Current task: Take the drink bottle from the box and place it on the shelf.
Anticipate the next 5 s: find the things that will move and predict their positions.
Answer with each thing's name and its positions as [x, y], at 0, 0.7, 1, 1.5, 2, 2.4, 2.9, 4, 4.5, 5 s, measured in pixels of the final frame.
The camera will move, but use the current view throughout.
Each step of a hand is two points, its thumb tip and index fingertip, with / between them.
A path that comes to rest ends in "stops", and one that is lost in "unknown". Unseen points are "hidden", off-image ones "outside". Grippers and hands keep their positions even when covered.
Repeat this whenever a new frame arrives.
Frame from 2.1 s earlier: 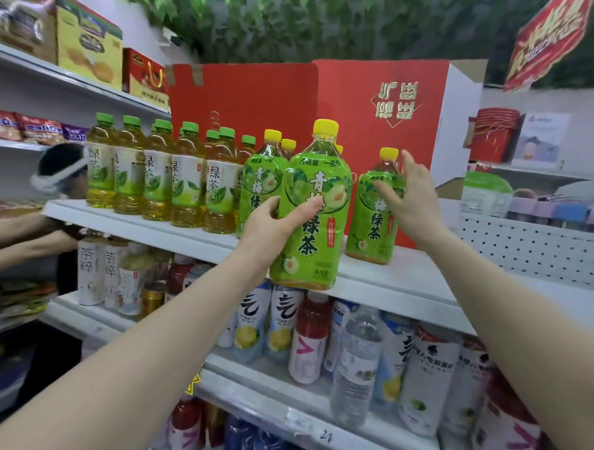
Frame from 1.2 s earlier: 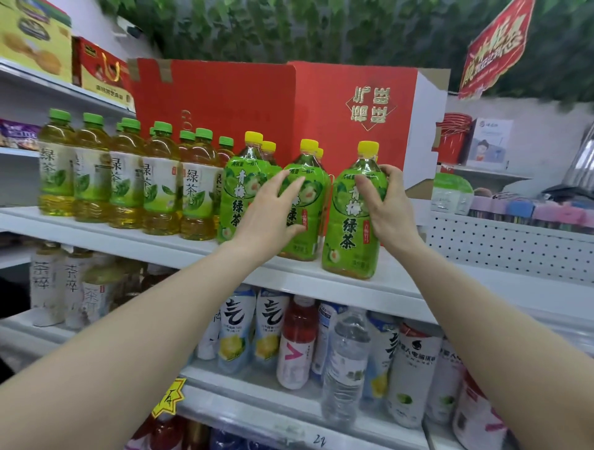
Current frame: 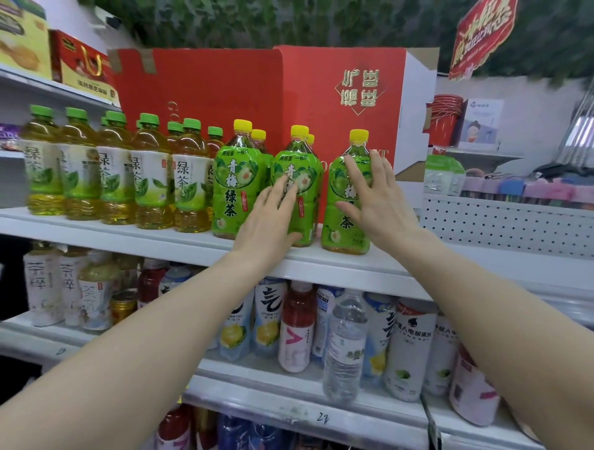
left hand: [300, 233]/[293, 178] outside/[278, 405] outside outside outside outside outside outside outside outside
right hand: [337, 199]/[351, 156] outside/[383, 409] outside outside outside outside outside outside outside outside

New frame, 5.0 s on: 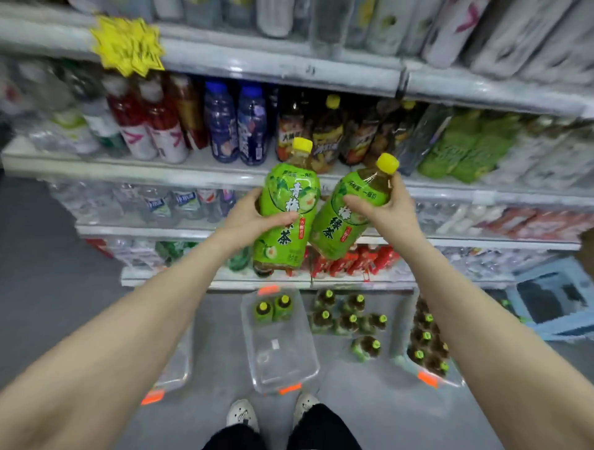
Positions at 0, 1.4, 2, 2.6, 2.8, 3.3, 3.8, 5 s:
yellow-capped green plum tea bottle: [287, 210] outside outside outside outside outside outside outside
yellow-capped green plum tea bottle: [351, 210] outside outside hidden hidden hidden hidden hidden
left hand: [301, 217]/[275, 194] outside outside outside outside outside outside [268, 25]/outside
right hand: [345, 197]/[374, 174] outside outside outside outside outside outside [371, 33]/outside

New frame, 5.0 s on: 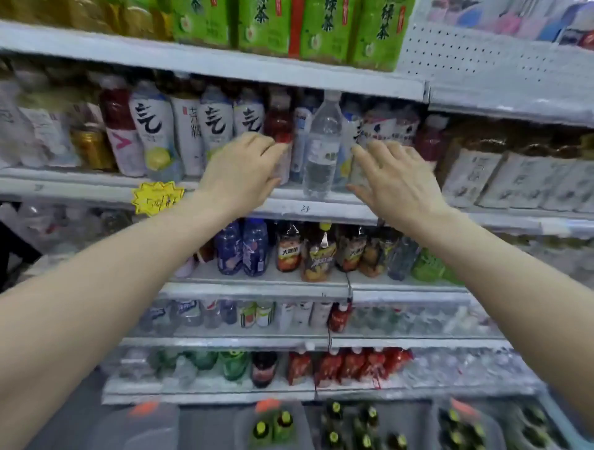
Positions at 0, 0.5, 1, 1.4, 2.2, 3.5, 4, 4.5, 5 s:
yellow-capped green plum tea bottle: [284, 426] [284, 426] [284, 426] [284, 426] outside outside [286, 377] [321, 242] [389, 56]
yellow-capped green plum tea bottle: [262, 431] [262, 431] [262, 431] [262, 431] [262, 431] outside [341, 398] [410, 277] [543, 55]
left hand: [272, 181]/[273, 147] [252, 351]/[251, 326] outside/[245, 443] outside outside/[264, 440] [263, 440]/[250, 442] [298, 381]/[274, 358] [345, 255]/[307, 221] [466, 10]/[372, 11]
right hand: [353, 185]/[365, 146] [306, 358]/[307, 329] [295, 449]/[296, 422] [282, 421]/[289, 403] [272, 423]/[278, 427] [301, 439]/[312, 428] [337, 381]/[348, 364] [416, 250]/[429, 227] outside

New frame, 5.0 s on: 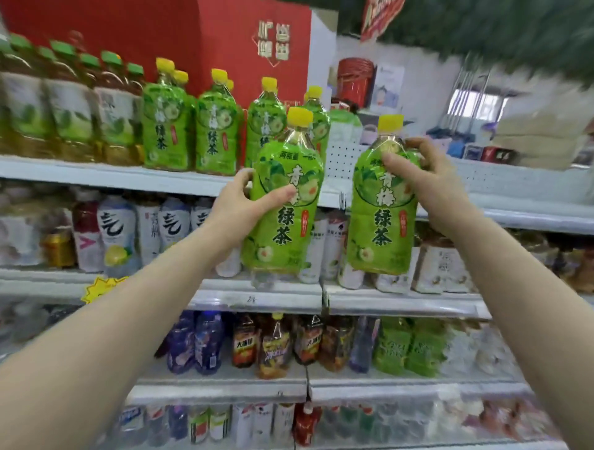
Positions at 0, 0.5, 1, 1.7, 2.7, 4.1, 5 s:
yellow-capped green plum tea bottle: [285, 198] [306, 142] [308, 142] [317, 143] [348, 155] [348, 151] hidden
yellow-capped green plum tea bottle: [383, 201] [374, 140] [359, 150] [353, 149] hidden hidden hidden
left hand: [302, 187]/[269, 172] [339, 122]/[287, 113] [338, 127]/[289, 115] [350, 125]/[302, 114] [313, 161]/[321, 123] [321, 171]/[319, 130] [373, 392]/[372, 364]
right hand: [381, 156]/[391, 145] [375, 105]/[385, 99] [348, 152]/[369, 110] [349, 133]/[358, 112] [357, 113]/[364, 116] [358, 167]/[364, 132] [462, 428]/[465, 394]

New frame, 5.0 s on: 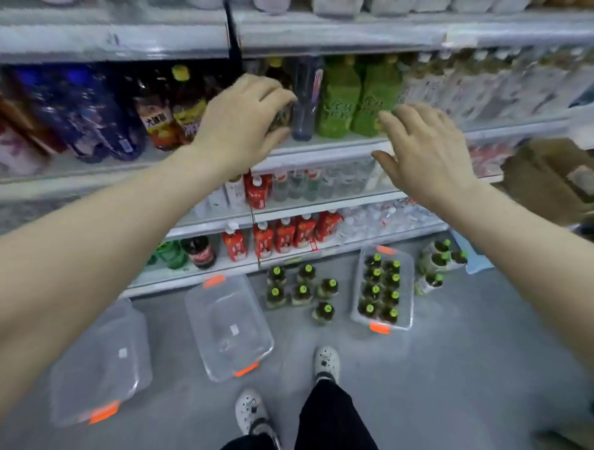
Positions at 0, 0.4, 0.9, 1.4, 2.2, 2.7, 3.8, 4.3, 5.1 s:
green-capped green tea bottle: [391, 298] [391, 298] [391, 298] [391, 298] [390, 280] [350, 289] [372, 247] [368, 199] hidden
green-capped green tea bottle: [371, 292] [371, 292] [371, 292] [371, 292] [369, 290] [368, 289] [422, 249] [434, 175] outside
left hand: [283, 128]/[284, 96] [378, 203]/[383, 186] [384, 271]/[387, 258] [373, 297]/[373, 281] [393, 291]/[384, 269] [360, 288]/[346, 284] [383, 241]/[361, 244] [390, 196]/[336, 192] unknown
right hand: [381, 150]/[394, 115] [433, 228]/[438, 211] [422, 285]/[421, 273] [392, 301]/[393, 287] [402, 265]/[404, 264] [372, 300]/[373, 285] [422, 248]/[427, 241] [435, 171]/[442, 143] unknown

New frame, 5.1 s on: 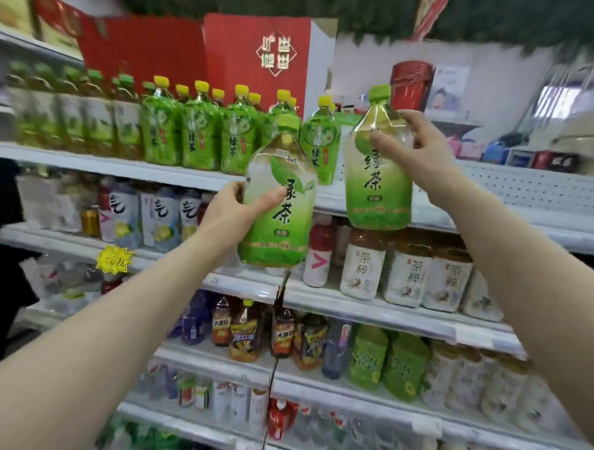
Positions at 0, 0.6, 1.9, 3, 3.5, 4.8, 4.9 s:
green-capped green tea bottle: [280, 198] [309, 153] [356, 145] [354, 154] [354, 153] hidden hidden
green-capped green tea bottle: [379, 164] [364, 155] hidden hidden hidden hidden hidden
left hand: [288, 190]/[265, 189] [317, 146]/[296, 149] [320, 153]/[320, 117] [321, 174]/[333, 126] [354, 205]/[353, 171] outside outside
right hand: [370, 135]/[387, 117] [361, 135]/[375, 123] [355, 118]/[370, 114] [338, 171]/[357, 129] [395, 207]/[405, 171] outside outside

